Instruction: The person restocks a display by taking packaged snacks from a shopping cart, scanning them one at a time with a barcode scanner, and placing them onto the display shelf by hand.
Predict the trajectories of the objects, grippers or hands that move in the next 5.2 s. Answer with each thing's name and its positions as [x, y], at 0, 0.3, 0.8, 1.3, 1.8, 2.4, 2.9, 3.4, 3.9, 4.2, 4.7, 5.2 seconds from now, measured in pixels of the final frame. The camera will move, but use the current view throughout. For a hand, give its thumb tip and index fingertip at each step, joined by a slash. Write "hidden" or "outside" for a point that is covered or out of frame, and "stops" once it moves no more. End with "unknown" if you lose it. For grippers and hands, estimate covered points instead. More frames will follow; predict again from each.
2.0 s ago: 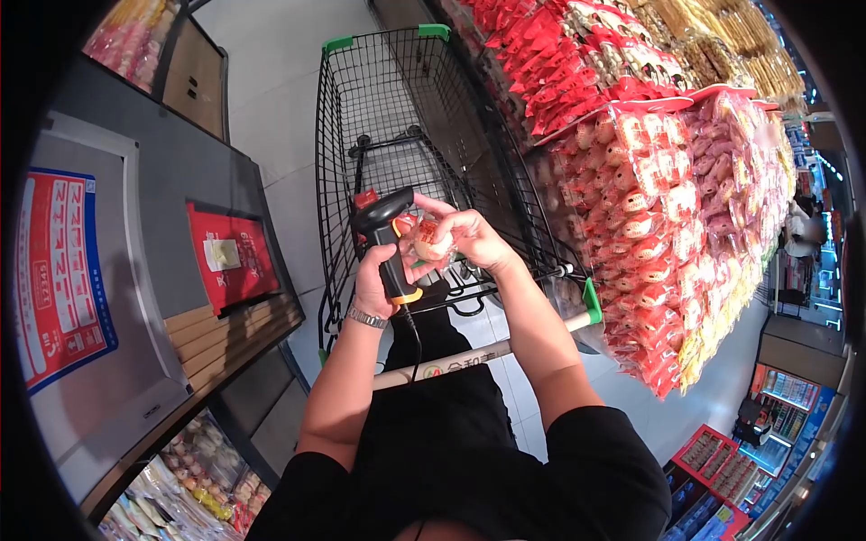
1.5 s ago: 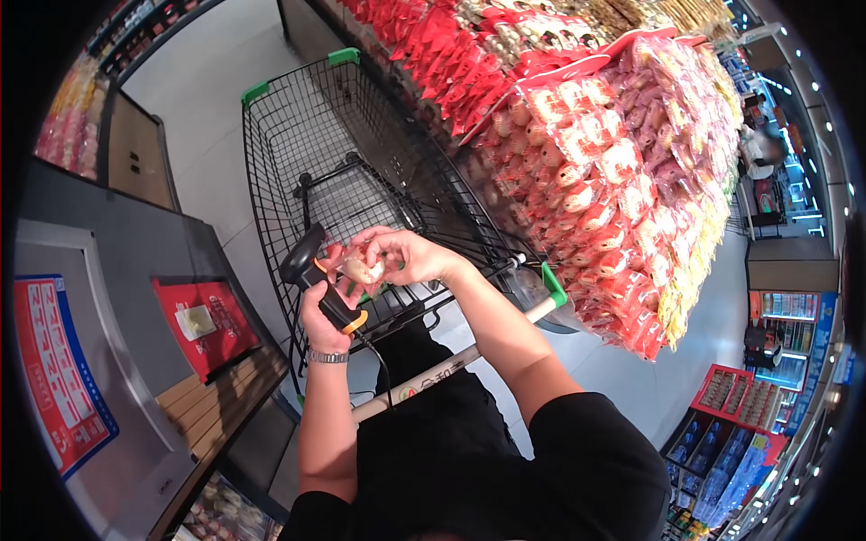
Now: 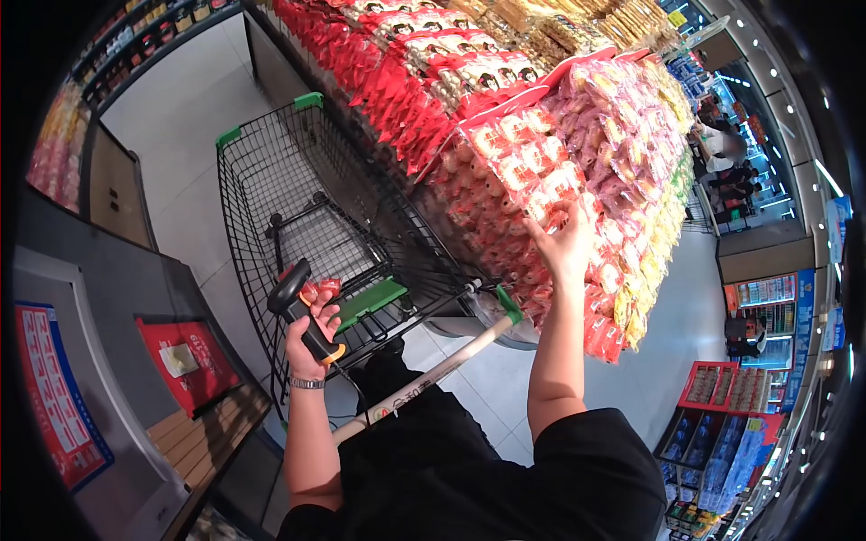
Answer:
black barcode scanner: [300, 308] [301, 307] [333, 312] [333, 310] [321, 315] [303, 316] [295, 314] [308, 314] [314, 320] [303, 318] [323, 325] [326, 324]
red-wrapped round cake packet: [552, 215] [521, 208] hidden hidden hidden hidden hidden hidden hidden hidden hidden hidden
red-wrapped round cake packet: [330, 287] [330, 287] [330, 287] [330, 287] [327, 290] [318, 275] [340, 245] [364, 299] [350, 306] [322, 302] [367, 308] [574, 240]
left hand: [302, 318]/[311, 295] [303, 317]/[311, 295] [346, 328]/[353, 309] [352, 331]/[348, 321] [341, 328]/[333, 324] [323, 323]/[317, 316] [308, 318]/[309, 309] [312, 330]/[326, 306] [318, 336]/[334, 309] [318, 335]/[314, 302] [332, 354]/[342, 319] [335, 350]/[343, 322]
right hand: [529, 223]/[560, 208] [491, 222]/[517, 200] [372, 250]/[377, 241] [337, 293]/[340, 281] [329, 297]/[337, 285] [324, 281]/[316, 271] [381, 210]/[329, 231] [377, 284]/[371, 237] [346, 257]/[344, 270] [331, 282]/[322, 289] [374, 302]/[359, 285] [551, 255]/[587, 222]

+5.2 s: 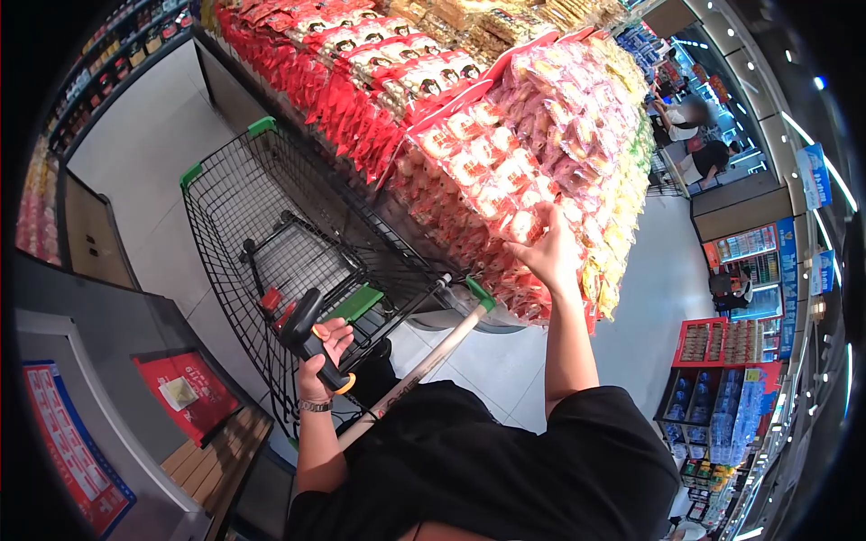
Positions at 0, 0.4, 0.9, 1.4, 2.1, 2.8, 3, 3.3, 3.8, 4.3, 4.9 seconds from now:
black barcode scanner: [310, 335] [309, 336] [316, 336] [317, 335] [318, 335] [335, 339] [336, 335] [300, 345] [297, 346] [294, 345] [308, 341]
red-wrapped round cake packet: [293, 312] [293, 312] [293, 312] [293, 312] [293, 312] [293, 312] [293, 312] [293, 312] [295, 318] [294, 301] [306, 277]
right hand: [509, 242]/[540, 205] [504, 242]/[533, 206] [507, 243]/[530, 206] [518, 246]/[530, 214] [509, 246]/[536, 210] [334, 264]/[330, 257] [312, 296]/[310, 294] [307, 318]/[298, 308] [308, 320]/[292, 307] [287, 302]/[289, 301] [316, 265]/[300, 272]

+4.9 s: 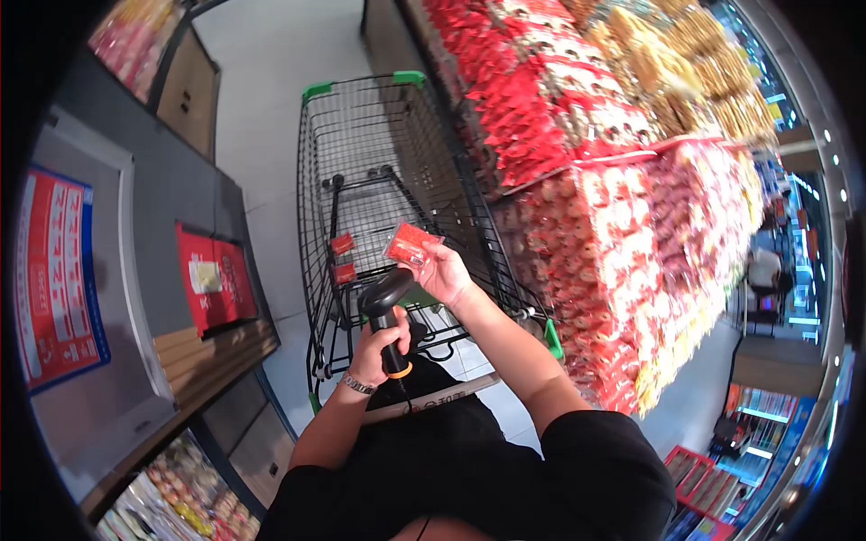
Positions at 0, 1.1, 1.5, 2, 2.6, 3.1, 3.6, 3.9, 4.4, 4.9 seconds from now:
black barcode scanner: [386, 308] [393, 313] [397, 318] [453, 365] [491, 392] [394, 325] [371, 320] [381, 322] [417, 330] [360, 305]
red-wrapped round cake packet: [410, 245] [650, 354] [636, 357] [488, 398] [520, 377] [634, 348] [633, 347] [635, 356] hidden hidden
left hand: [397, 331]/[403, 315] [392, 323]/[403, 310] [392, 330]/[407, 313] [441, 384]/[469, 359] [481, 430]/[508, 394] [392, 350]/[411, 314] [373, 338]/[387, 310] [382, 342]/[397, 315] [418, 362]/[435, 343] [376, 337]/[384, 309]
right hand: [426, 239]/[405, 237] [626, 366]/[652, 348] [629, 377]/[646, 364] [516, 394]/[507, 395] [507, 398]/[537, 386] [619, 360]/[647, 352] [615, 350]/[636, 345] [629, 353]/[646, 353] [460, 310]/[461, 302] [366, 290]/[362, 279]

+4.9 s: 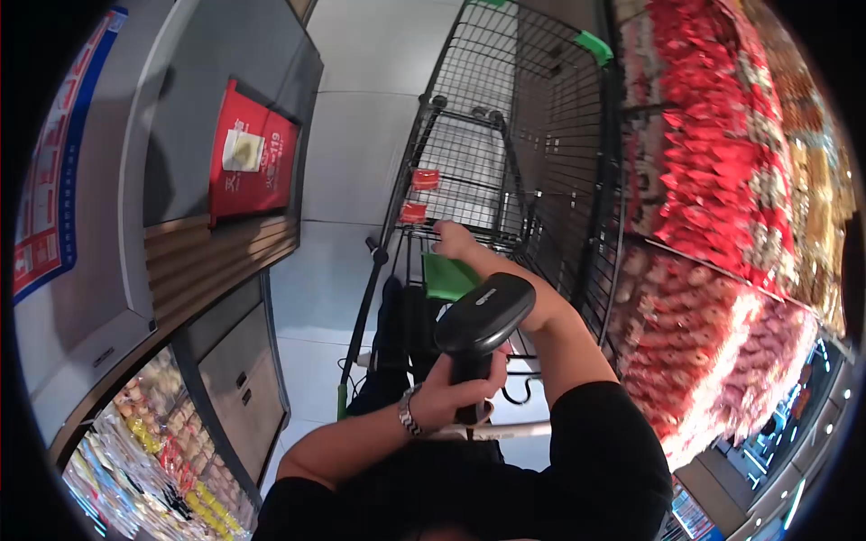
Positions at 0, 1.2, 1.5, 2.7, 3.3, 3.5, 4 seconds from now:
black barcode scanner: [479, 329] [487, 339] [509, 380] outside [509, 441] [494, 418] [485, 410]
red-wrapped round cake packet: [413, 212] [540, 241] [609, 346] [547, 523] [653, 481] stops
left hand: [491, 391]/[509, 347] [497, 375]/[508, 350] [500, 414]/[533, 379] outside/[552, 532] [501, 453]/[524, 432] [488, 430]/[508, 409] [481, 419]/[499, 403]
right hand: [435, 248]/[435, 233] [546, 236]/[532, 228] [611, 362]/[615, 324] [533, 528]/[565, 526] [637, 487]/[656, 487] [639, 485]/[658, 487] [632, 489]/[657, 487]

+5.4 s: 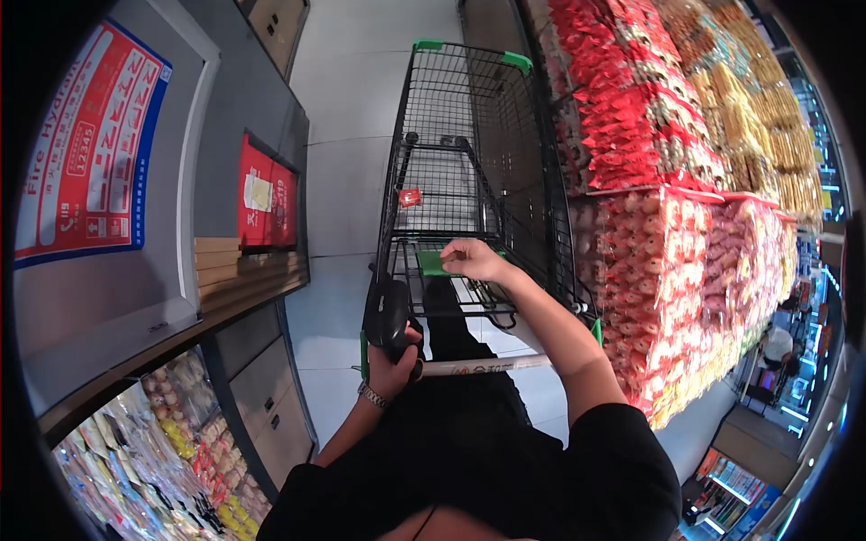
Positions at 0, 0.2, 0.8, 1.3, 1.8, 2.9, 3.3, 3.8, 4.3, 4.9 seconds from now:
black barcode scanner: [390, 319] [388, 324] [390, 352] [390, 351] [398, 321] [544, 394] [572, 408] [600, 411] [592, 449] [601, 452]
red-wrapped round cake packet: [409, 197] [409, 197] [409, 210] [402, 221] [454, 222] [563, 399] [580, 423] [592, 428] [610, 466] [633, 438]
left hand: [412, 348]/[414, 336] [414, 350]/[410, 333] [425, 359]/[416, 343] [425, 355]/[417, 347] [421, 356]/[417, 333] [538, 402]/[569, 374] [562, 411]/[585, 400] [589, 449]/[601, 413] [581, 463]/[607, 454] [585, 469]/[615, 451]
right hand: [445, 268]/[442, 260] [435, 234]/[432, 222] [418, 215]/[415, 200] [404, 225]/[406, 216] [450, 216]/[441, 210] [559, 441]/[603, 407] [581, 458]/[619, 429] [590, 467]/[622, 426] [621, 493]/[627, 442] [626, 452]/[656, 438]

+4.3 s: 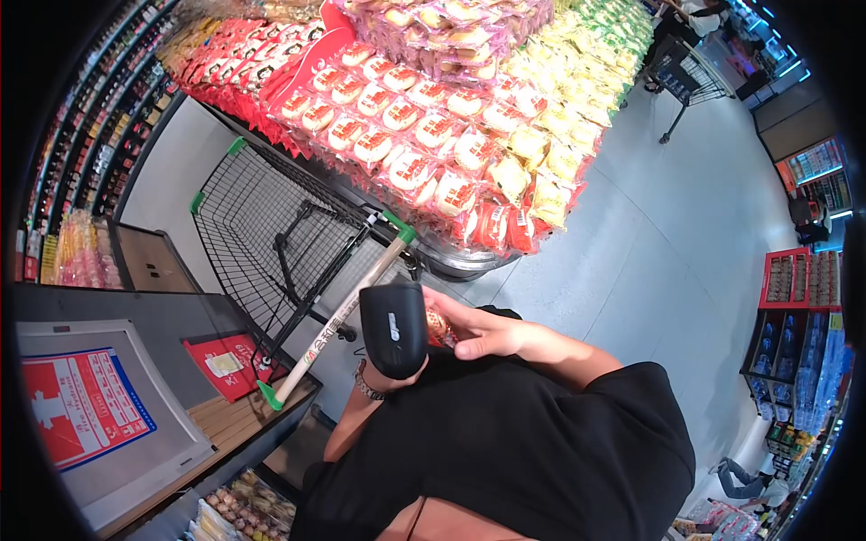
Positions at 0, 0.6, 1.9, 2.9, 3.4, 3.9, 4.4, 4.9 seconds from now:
black barcode scanner: [394, 329] [427, 319] [491, 275] [489, 274] [493, 274] [487, 256] [500, 256] [493, 279]
red-wrapped round cake packet: [438, 327] [488, 262] [502, 221] [502, 221] [502, 221] [504, 214] [507, 214] [506, 224]
left hand: [427, 349]/[427, 317] [444, 351]/[444, 303] [472, 309]/[491, 253] [476, 313]/[485, 257] [479, 312]/[491, 258] [478, 297]/[487, 266] [486, 293]/[497, 249] [478, 316]/[492, 277]
right hand: [456, 352]/[411, 286] [483, 287]/[493, 233] [536, 201]/[532, 175] [513, 172]/[516, 164] [520, 264]/[535, 249] [517, 251]/[526, 238] [523, 257]/[535, 244] [529, 260]/[542, 254]

